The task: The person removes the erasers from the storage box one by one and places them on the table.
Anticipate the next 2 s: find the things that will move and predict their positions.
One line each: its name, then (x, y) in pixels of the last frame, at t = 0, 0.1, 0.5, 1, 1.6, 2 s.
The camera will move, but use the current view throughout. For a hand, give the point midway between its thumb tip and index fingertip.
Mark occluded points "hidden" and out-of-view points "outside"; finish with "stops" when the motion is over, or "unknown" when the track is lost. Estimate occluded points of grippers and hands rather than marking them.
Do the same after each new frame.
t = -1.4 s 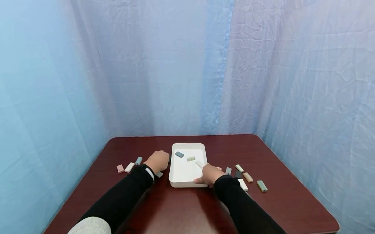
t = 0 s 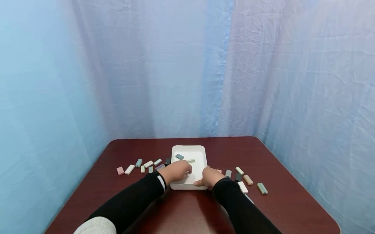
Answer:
long white eraser: (187, 168) (186, 168) (157, 163) hidden hidden hidden
left hand: (189, 173) (189, 169) (161, 165) (139, 179) (144, 177) (186, 164)

